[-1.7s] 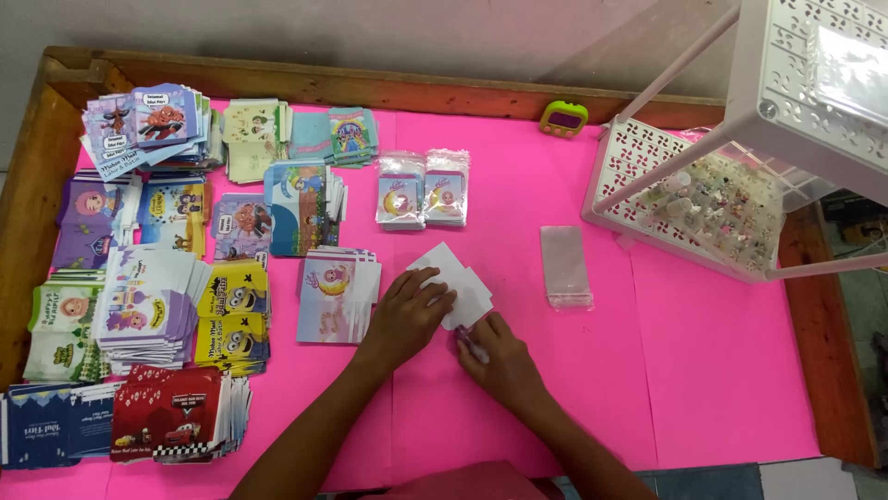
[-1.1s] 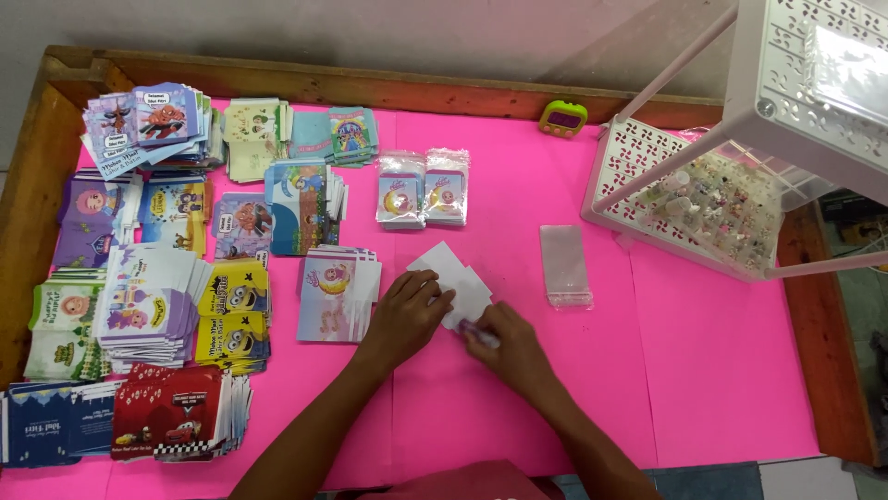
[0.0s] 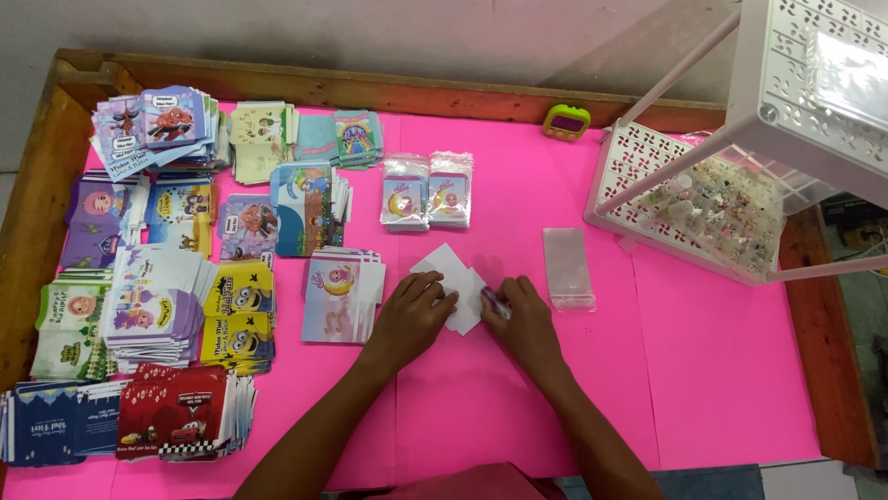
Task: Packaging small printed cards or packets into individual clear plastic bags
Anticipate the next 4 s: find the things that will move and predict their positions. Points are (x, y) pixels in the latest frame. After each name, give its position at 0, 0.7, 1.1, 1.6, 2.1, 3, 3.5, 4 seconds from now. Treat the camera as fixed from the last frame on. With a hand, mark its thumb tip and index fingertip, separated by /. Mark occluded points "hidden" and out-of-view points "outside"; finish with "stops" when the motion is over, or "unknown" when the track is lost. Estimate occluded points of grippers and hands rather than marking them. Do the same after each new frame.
small purple glue stick: (495, 303) (493, 324) (498, 302) (489, 292) (499, 310) (490, 324) (486, 289) (491, 297)
right hand: (483, 302)/(500, 303) (480, 321)/(494, 320) (484, 302)/(501, 301) (476, 290)/(493, 290) (487, 309)/(502, 308) (475, 325)/(491, 320) (472, 286)/(489, 286) (477, 295)/(493, 296)

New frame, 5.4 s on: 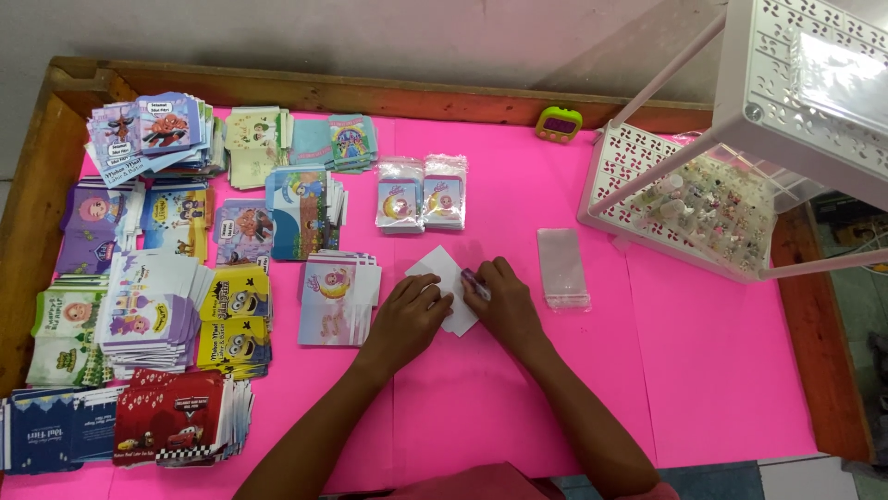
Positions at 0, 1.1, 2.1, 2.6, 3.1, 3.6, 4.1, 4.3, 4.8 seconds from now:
printed paper envelope with white inside: (444, 289) (445, 290) (459, 300) (460, 300) (465, 301) (468, 295) stops
small purple glue stick: (476, 285) (486, 332) (498, 239) (497, 216) stops
left hand: (447, 305)/(453, 297) (447, 307)/(451, 300) (455, 323)/(462, 306) (468, 349)/(464, 308) (464, 345)/(470, 311) (464, 337)/(465, 304) (460, 325)/(464, 305) (460, 324)/(463, 304) (451, 326)/(463, 302)
right hand: (465, 283)/(482, 284) (472, 332)/(487, 330) (486, 243)/(494, 225) (481, 228)/(519, 194) (499, 306)/(489, 303) (474, 339)/(477, 308) (483, 324)/(487, 318) (483, 325)/(488, 317) (492, 324)/(494, 315)

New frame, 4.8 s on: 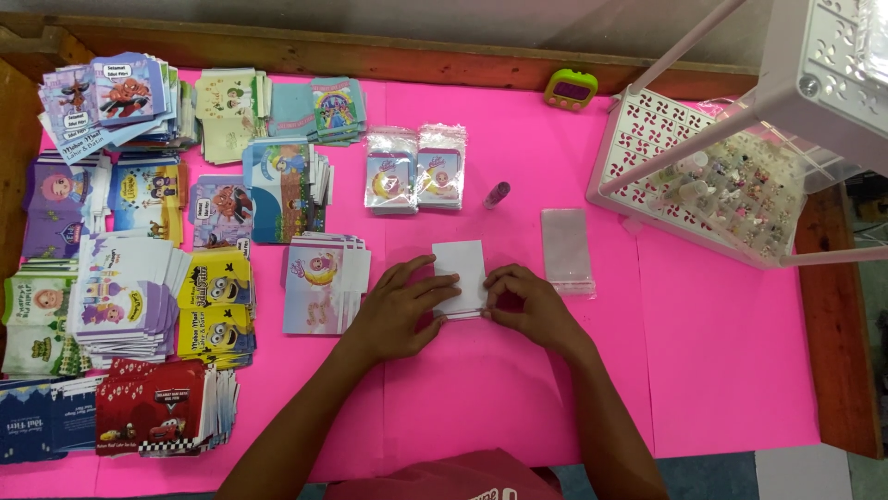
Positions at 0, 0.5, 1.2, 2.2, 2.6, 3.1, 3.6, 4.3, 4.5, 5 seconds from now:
left hand: (442, 318)/(456, 292) (435, 319)/(453, 291) (437, 320)/(453, 291) (436, 318)/(454, 293) (435, 317)/(452, 293) (436, 318)/(453, 293) (436, 318)/(454, 295) (445, 319)/(457, 288) (460, 328)/(456, 287) (459, 315)/(445, 297)
right hand: (487, 316)/(488, 307) (490, 303)/(496, 291) (451, 329)/(460, 345) (487, 322)/(499, 341) (446, 325)/(457, 341) (489, 320)/(497, 336) (447, 324)/(457, 341) (489, 313)/(498, 328) (488, 284)/(489, 278) (476, 296)/(489, 263)

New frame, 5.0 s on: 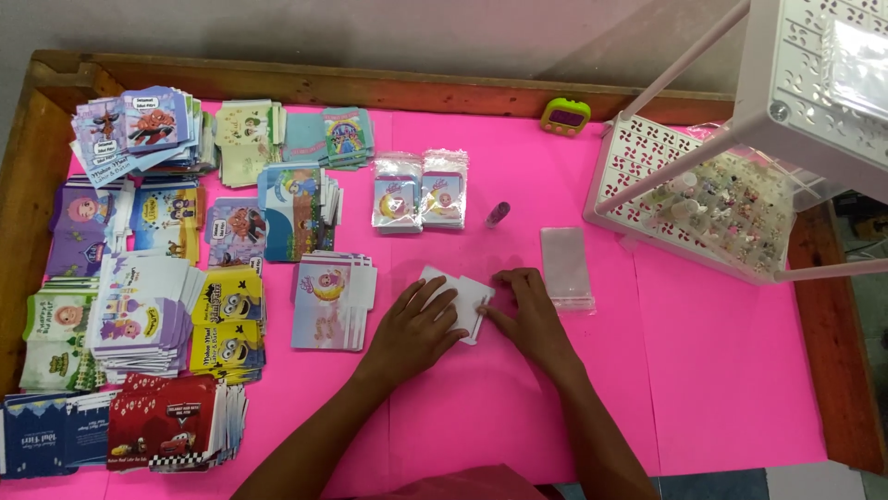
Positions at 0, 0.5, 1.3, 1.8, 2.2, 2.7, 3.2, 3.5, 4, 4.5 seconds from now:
left hand: (465, 329)/(451, 311) (469, 315)/(468, 287) (464, 313)/(463, 294) stops
right hand: (482, 311)/(493, 278) (484, 308)/(480, 285) (482, 312)/(474, 298) (486, 315)/(489, 307) (457, 284)/(472, 302) (473, 292)/(490, 308) (489, 286)/(501, 304) (462, 289)/(474, 304) (489, 297)/(503, 315) (488, 304)/(486, 297)

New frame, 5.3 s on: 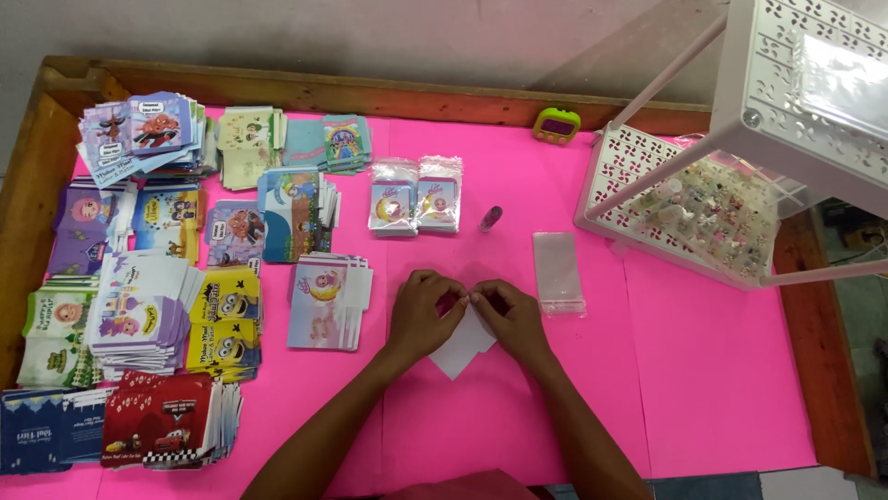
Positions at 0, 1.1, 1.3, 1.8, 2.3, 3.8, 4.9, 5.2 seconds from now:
printed paper envelope with white inside: (459, 337) (473, 330) (462, 337) (458, 340) (459, 340) (461, 307) (479, 281) (475, 275)
left hand: (463, 300)/(464, 295) (455, 313)/(455, 308) (460, 300)/(461, 301) (462, 296)/(461, 296) (463, 296)/(460, 298) (450, 288)/(457, 275) (464, 300)/(464, 278) (461, 292)/(455, 281)
right hand: (474, 295)/(472, 291) (490, 287)/(485, 290) (477, 295)/(473, 297) (472, 303)/(469, 301) (472, 304)/(470, 302) (490, 284)/(488, 281) (487, 291)/(502, 275) (484, 289)/(520, 254)

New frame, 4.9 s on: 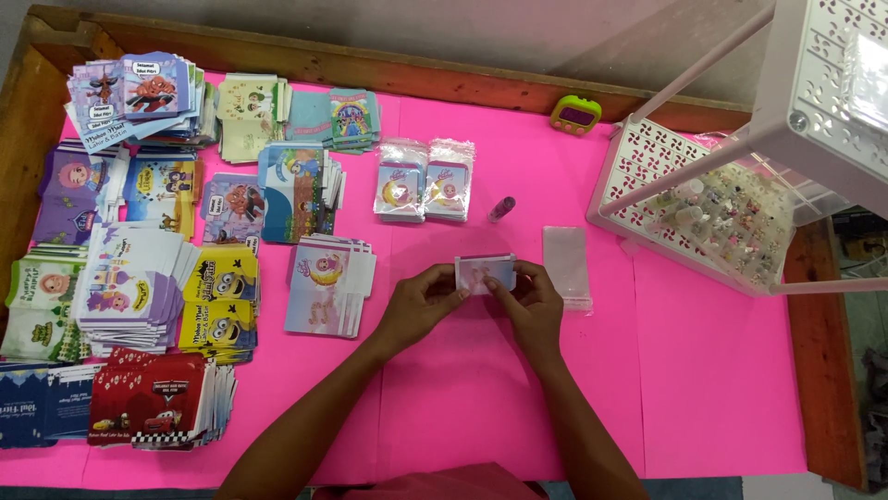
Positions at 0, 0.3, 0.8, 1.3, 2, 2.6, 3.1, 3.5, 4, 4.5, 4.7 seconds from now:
printed paper envelope with white inside: (484, 275) (480, 269) (480, 269) (480, 270) (480, 277) (461, 315) (444, 282) (475, 293) (464, 309) (454, 307) (449, 298)
left hand: (468, 294)/(468, 271) (465, 286)/(459, 273) (468, 285)/(459, 285) (463, 289)/(457, 283) (474, 302)/(464, 296) (464, 289)/(464, 290) (425, 262)/(425, 269) (495, 336)/(487, 313) (465, 288)/(466, 281) (449, 279)/(447, 284) (439, 270)/(440, 277)
right hand: (491, 285)/(507, 270) (489, 284)/(528, 249) (469, 299)/(505, 257) (490, 291)/(522, 259) (489, 286)/(493, 288) (472, 301)/(468, 301) (500, 294)/(494, 293) (487, 284)/(483, 282) (472, 292)/(467, 294) (473, 303)/(470, 307) (477, 301)/(476, 304)

